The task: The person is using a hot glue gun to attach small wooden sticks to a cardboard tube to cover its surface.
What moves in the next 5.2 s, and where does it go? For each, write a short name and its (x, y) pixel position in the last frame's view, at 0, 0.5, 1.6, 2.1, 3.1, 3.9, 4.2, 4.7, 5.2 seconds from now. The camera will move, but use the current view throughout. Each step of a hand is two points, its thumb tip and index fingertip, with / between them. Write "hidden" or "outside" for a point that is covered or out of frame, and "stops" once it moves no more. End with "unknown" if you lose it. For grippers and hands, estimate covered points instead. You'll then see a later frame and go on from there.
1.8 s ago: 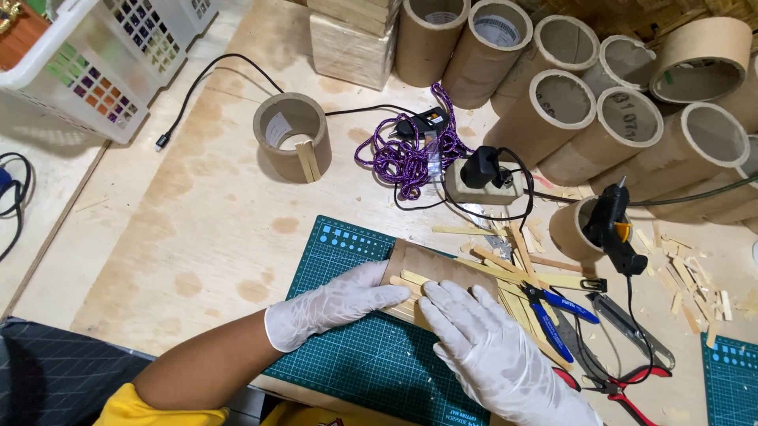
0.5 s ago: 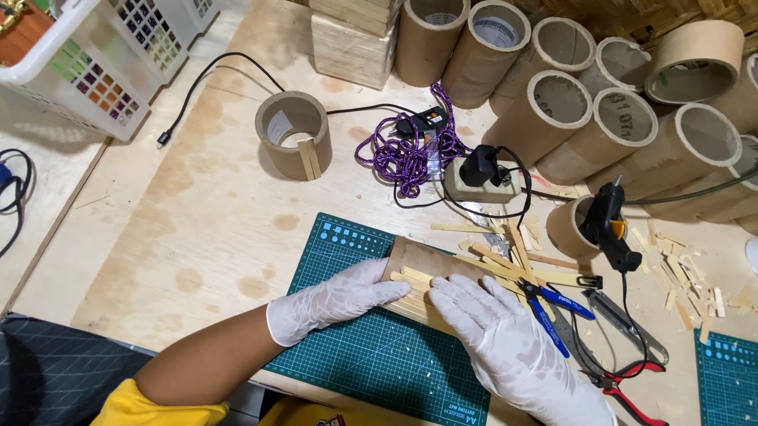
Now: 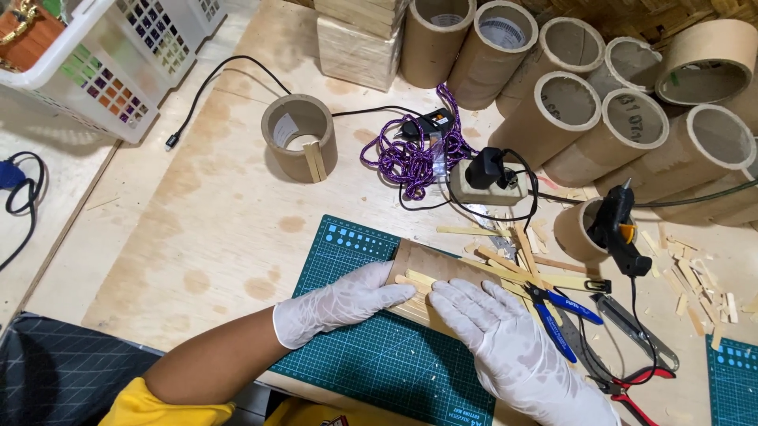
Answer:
cardboard tube partly covered with wooden sticks: (436, 277) (437, 277) (446, 298) (444, 298) (447, 297) (448, 298) stops
left hand: (415, 290)/(433, 280) (415, 289)/(433, 278) (430, 304)/(434, 294) (429, 303)/(431, 294) (431, 309)/(434, 300) (426, 300)/(435, 304) (428, 303)/(441, 295) (430, 297)/(436, 301) (432, 323)/(441, 295)
right hand: (489, 340)/(434, 297) (491, 339)/(435, 298) (501, 331)/(485, 305) (520, 338)/(480, 310) (502, 329)/(517, 297) (496, 320)/(498, 294) (498, 318)/(497, 279) (499, 316)/(486, 288) (507, 321)/(487, 289)

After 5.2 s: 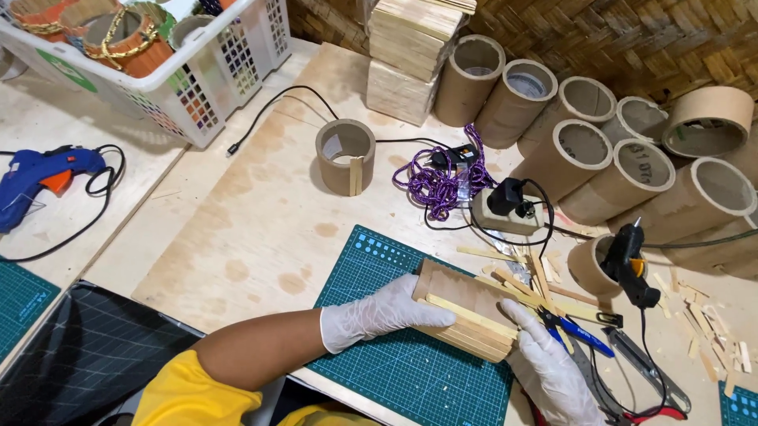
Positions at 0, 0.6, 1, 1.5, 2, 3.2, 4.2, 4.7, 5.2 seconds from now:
left hand: (451, 319)/(459, 302) (451, 327)/(459, 302) (451, 322)/(458, 302) (475, 322)/(468, 301) (454, 315)/(456, 295) (452, 322)/(457, 303) (449, 327)/(452, 308) (451, 324)/(453, 307) (446, 305)/(459, 303)
right hand: (520, 331)/(502, 303) (517, 339)/(500, 322) (513, 344)/(504, 328) (511, 346)/(503, 329) (514, 346)/(503, 333) (500, 344)/(498, 326) (514, 351)/(501, 326) (510, 354)/(499, 332) (514, 348)/(501, 324)

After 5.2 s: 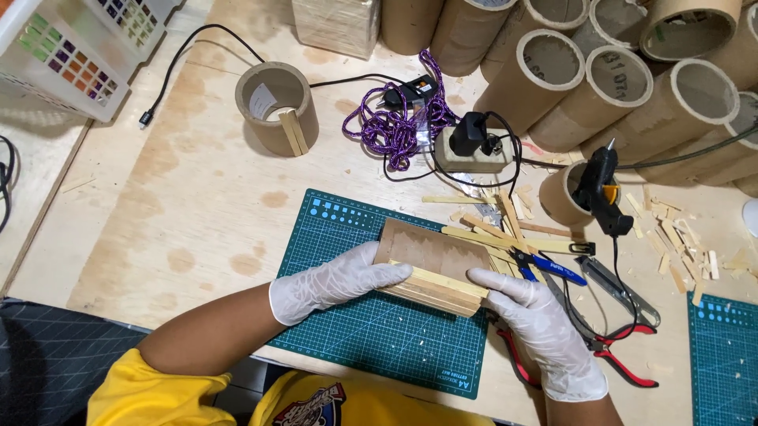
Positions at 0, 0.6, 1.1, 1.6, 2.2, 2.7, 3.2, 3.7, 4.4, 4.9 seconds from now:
cardboard tube partly covered with wooden sticks: (432, 266) (429, 266) (426, 267) (421, 266) (418, 263) (420, 259) (420, 260) (416, 257) (408, 247) (406, 241)
blue-handled cutters: (535, 264) (535, 264) (535, 264) (535, 264) (535, 257) (507, 301) (498, 308) (499, 303) (486, 287) (484, 274)
left hand: (408, 270)/(425, 261) (413, 279)/(423, 256) (420, 281)/(423, 250) (410, 273)/(414, 242) (429, 267)/(413, 241) (406, 284)/(410, 243) (408, 284)/(412, 247) (407, 286)/(407, 254) (405, 281)/(396, 241) (416, 276)/(402, 240)
right hand: (486, 297)/(472, 274) (575, 302)/(558, 280) (504, 365)/(530, 346) (536, 342)/(548, 337) (541, 287)/(550, 276) (519, 326)/(503, 303) (509, 334)/(493, 296) (507, 327)/(494, 283) (482, 297)/(475, 289) (472, 284)/(468, 267)

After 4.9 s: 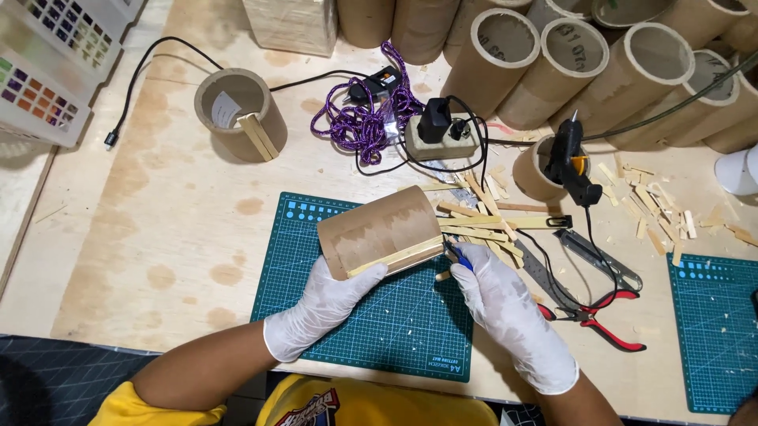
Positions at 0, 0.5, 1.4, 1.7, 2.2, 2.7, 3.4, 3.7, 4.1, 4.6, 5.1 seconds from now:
cardboard tube partly covered with wooden sticks: (380, 233) (375, 230) (391, 238) (396, 246) (396, 246) (394, 245) (392, 240) (396, 243) stops
blue-handled cutters: (461, 257) (460, 253) (506, 239) (506, 239) (511, 242) stops
flat wooden stick: hidden hidden hidden hidden hidden hidden hidden hidden hidden (471, 205) (455, 145)
left hand: (393, 266)/(377, 232) (391, 265)/(372, 229) (384, 269)/(381, 229) (390, 286)/(386, 236) (391, 287)/(385, 237) (391, 284)/(386, 241) (382, 265)/(384, 225) (392, 268)/(395, 232) (365, 244)/(376, 234) (435, 201)/(430, 184) (405, 149)/(403, 155)
right hand: (449, 268)/(445, 252) (447, 257)/(454, 243) (497, 246)/(499, 231) (496, 245)/(509, 219) (454, 270)/(436, 256) (449, 266)/(432, 242) (579, 234)/(567, 225) (553, 208)/(566, 176) (483, 216)/(480, 213) (516, 210)/(501, 207) (559, 193)/(592, 166)

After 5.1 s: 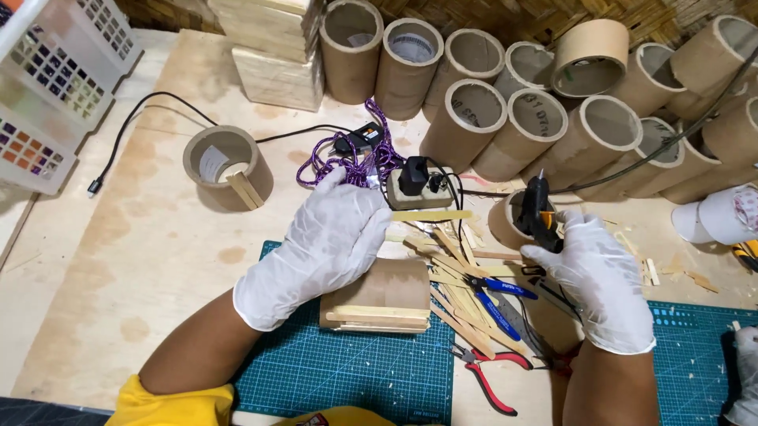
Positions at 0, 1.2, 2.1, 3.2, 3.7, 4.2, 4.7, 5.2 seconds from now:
black hot glue gun: (539, 215) (527, 227) (503, 262) (504, 263) (504, 265) (508, 265) (514, 269) (524, 256)
flat wooden stick: (429, 215) (432, 202) (453, 219) (453, 225) (455, 226) (454, 224) (455, 225) (454, 213)
left hand: (383, 219)/(381, 223) (369, 211)/(381, 194) (391, 222)/(397, 218) (397, 230)/(399, 217) (397, 234)/(398, 217) (395, 229)/(397, 221) (394, 227)/(397, 226) (393, 224)/(394, 219)
right hand: (529, 250)/(558, 225) (538, 274)/(500, 216) (501, 304)/(474, 256) (491, 292)/(489, 273) (493, 297)/(491, 268) (496, 296)/(498, 264) (503, 299)/(507, 274) (524, 290)/(531, 254)

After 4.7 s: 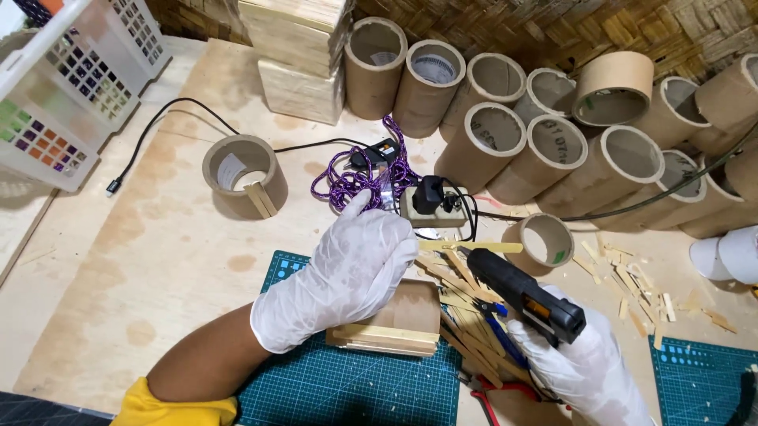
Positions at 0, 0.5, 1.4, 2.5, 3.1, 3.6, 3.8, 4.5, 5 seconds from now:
black hot glue gun: (526, 293) (537, 281) (555, 252) stops
flat wooden stick: (469, 246) (469, 234) (415, 304) (404, 328) (422, 329) (411, 317) (409, 317) (400, 325) (399, 325)
left hand: (407, 244)/(409, 243) (406, 242)/(408, 236) (364, 286)/(365, 288) (362, 343)/(357, 305) (375, 324)/(382, 313) (322, 313)/(323, 255) (322, 319)/(335, 260) (326, 327)/(355, 272) (327, 328)/(354, 273)
right hand: (513, 323)/(518, 298) (536, 317)/(545, 280) (474, 324)/(463, 309) (464, 337)/(468, 328) (467, 341)/(471, 315) (461, 324)/(461, 317) (457, 323)/(458, 314) (451, 335)/(449, 327) (449, 336)/(448, 327)

